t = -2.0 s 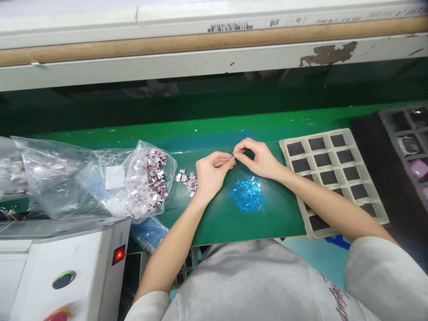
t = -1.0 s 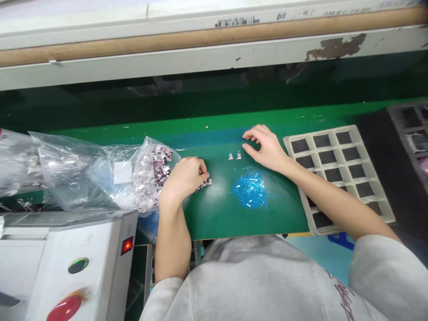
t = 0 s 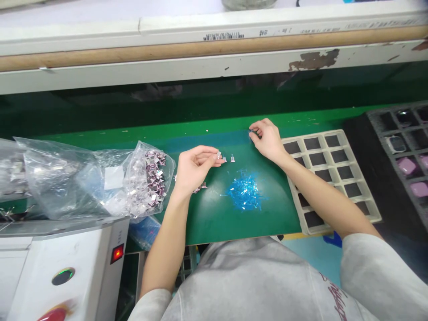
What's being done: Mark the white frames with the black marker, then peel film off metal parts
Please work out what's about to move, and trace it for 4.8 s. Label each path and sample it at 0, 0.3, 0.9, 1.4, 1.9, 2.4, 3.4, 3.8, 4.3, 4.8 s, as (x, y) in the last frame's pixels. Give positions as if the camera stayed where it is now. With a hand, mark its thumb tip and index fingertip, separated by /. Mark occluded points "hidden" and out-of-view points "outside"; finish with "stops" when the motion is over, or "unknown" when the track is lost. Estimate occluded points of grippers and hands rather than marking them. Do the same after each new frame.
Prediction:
small silver metal part: (219, 155) (223, 152) (225, 152) (227, 153) (227, 151) (228, 152) (230, 158) stops
small silver metal part: hidden hidden hidden hidden hidden hidden hidden hidden (208, 168) (217, 156)
left hand: (224, 153)/(219, 153) (228, 152)/(222, 150) (230, 151)/(224, 152) (232, 152)/(226, 152) (232, 152)/(226, 152) (232, 152)/(226, 152) (204, 163)/(204, 159) (197, 175)/(195, 177) (212, 170)/(206, 172) (221, 159)/(213, 158)
right hand: (251, 133)/(248, 132) (252, 133)/(250, 135) (253, 132)/(249, 130) (252, 133)/(251, 134) (228, 151)/(230, 152) (230, 151)/(232, 154) (233, 157)/(230, 153) (239, 142)/(238, 141) (250, 133)/(246, 131) (250, 133)/(249, 134)

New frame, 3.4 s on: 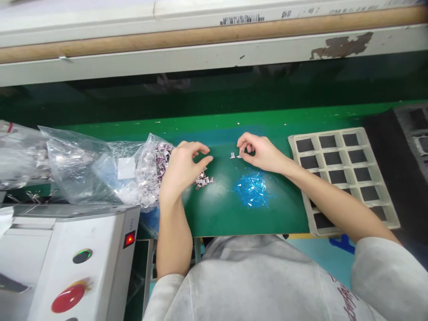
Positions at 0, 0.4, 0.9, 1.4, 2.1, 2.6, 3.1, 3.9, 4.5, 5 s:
small silver metal part: hidden hidden (217, 163) (226, 151) (234, 153) (235, 153) (235, 156) (238, 156) (238, 156) hidden
small silver metal part: hidden hidden hidden hidden hidden hidden hidden hidden (227, 160) (232, 152)
left hand: (213, 158)/(213, 154) (206, 169)/(203, 171) (221, 165)/(215, 167) (231, 154)/(222, 153) (239, 154)/(229, 153) (240, 154)/(230, 154) (238, 158)/(231, 155) (212, 179)/(212, 182) (228, 160)/(228, 160) (236, 156)/(230, 156)
right hand: (243, 152)/(239, 149) (249, 138)/(248, 136) (261, 129)/(256, 126) (261, 129)/(260, 130) (237, 150)/(238, 152) (238, 150)/(237, 154) (236, 154)/(231, 148) (258, 130)/(255, 128) (260, 131)/(254, 127) (251, 132)/(250, 137)

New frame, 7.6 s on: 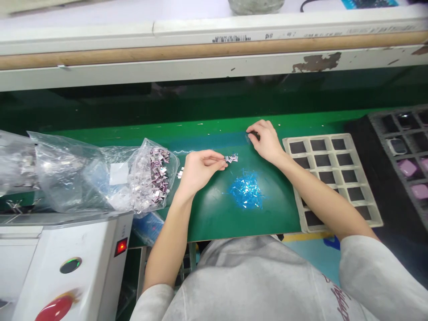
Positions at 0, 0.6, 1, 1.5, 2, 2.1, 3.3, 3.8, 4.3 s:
small silver metal part: (226, 159) (227, 154) (230, 154) (232, 154) (234, 152) stops
small silver metal part: hidden hidden hidden hidden hidden hidden (214, 154) (223, 152) (229, 152)
left hand: (229, 161)/(225, 160) (228, 154)/(225, 154) (232, 155)/(227, 156) (234, 156)/(229, 156) (206, 164)/(205, 162) (196, 170)/(198, 169) (214, 155)/(213, 155) (228, 152)/(222, 151) (231, 155)/(227, 154)
right hand: (251, 134)/(245, 134) (233, 149)/(230, 153) (232, 150)/(232, 155) (234, 150)/(228, 149) (236, 154)/(235, 152) (236, 155)/(235, 152) (250, 134)/(241, 131) (248, 134)/(246, 136) (233, 149)/(232, 153)

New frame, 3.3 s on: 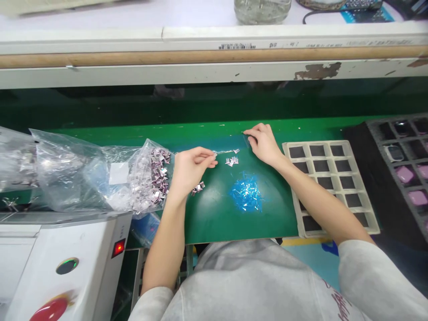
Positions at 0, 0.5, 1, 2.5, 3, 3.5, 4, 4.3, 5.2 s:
small silver metal part: (215, 156) (224, 154) (230, 154) (233, 160) hidden hidden hidden hidden hidden
small silver metal part: hidden hidden hidden hidden hidden (216, 155) (223, 151) (224, 154) (229, 154)
left hand: (216, 157)/(215, 157) (230, 155)/(223, 154) (232, 157)/(228, 156) (193, 176)/(194, 176) (192, 173)/(194, 177) (218, 157)/(216, 157) (226, 153)/(221, 150) (226, 154)/(222, 152) (213, 163)/(210, 156)
right hand: (251, 137)/(242, 134) (250, 137)/(247, 139) (235, 152)/(234, 156) (245, 141)/(240, 139) (246, 137)/(241, 134) (246, 137)/(243, 140) (230, 149)/(229, 150) (229, 151)/(228, 155) (231, 156)/(230, 155)

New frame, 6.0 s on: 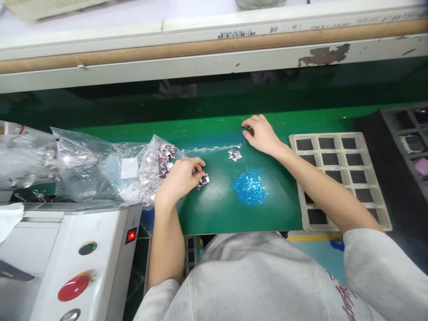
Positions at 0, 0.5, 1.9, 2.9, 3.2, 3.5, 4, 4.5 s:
small silver metal part: hidden (205, 166) (225, 154) (230, 147) stops
small silver metal part: hidden hidden hidden hidden (210, 166) (213, 160) (212, 159) (213, 157)
left hand: (201, 173)/(206, 172) (205, 167)/(205, 170) (228, 158)/(223, 158) (205, 172)/(205, 173) (212, 166)/(209, 168) (215, 165)/(211, 165) (217, 161)/(212, 157) (218, 160)/(213, 155)
right hand: (244, 132)/(241, 129) (243, 132)/(243, 132) (227, 151)/(225, 152) (240, 136)/(238, 137) (241, 133)/(236, 130) (243, 133)/(238, 131) (242, 133)/(238, 132) (245, 133)/(243, 134)

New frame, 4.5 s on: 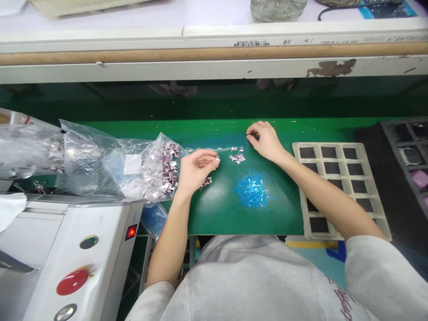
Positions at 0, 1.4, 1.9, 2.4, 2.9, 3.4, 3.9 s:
small silver metal part: (217, 158) (224, 163) (226, 164) hidden hidden hidden hidden
small silver metal part: hidden hidden hidden hidden (210, 166) (217, 160) (222, 162)
left hand: (222, 161)/(218, 156) (227, 168)/(219, 164) (223, 170)/(218, 163) (212, 178)/(210, 180) (213, 164)/(208, 165) (221, 162)/(211, 162) (226, 163)/(215, 163)
right hand: (249, 136)/(246, 137) (228, 161)/(227, 164) (228, 161)/(223, 160) (237, 151)/(234, 152) (244, 137)/(240, 133) (245, 136)/(243, 139) (225, 157)/(224, 162)

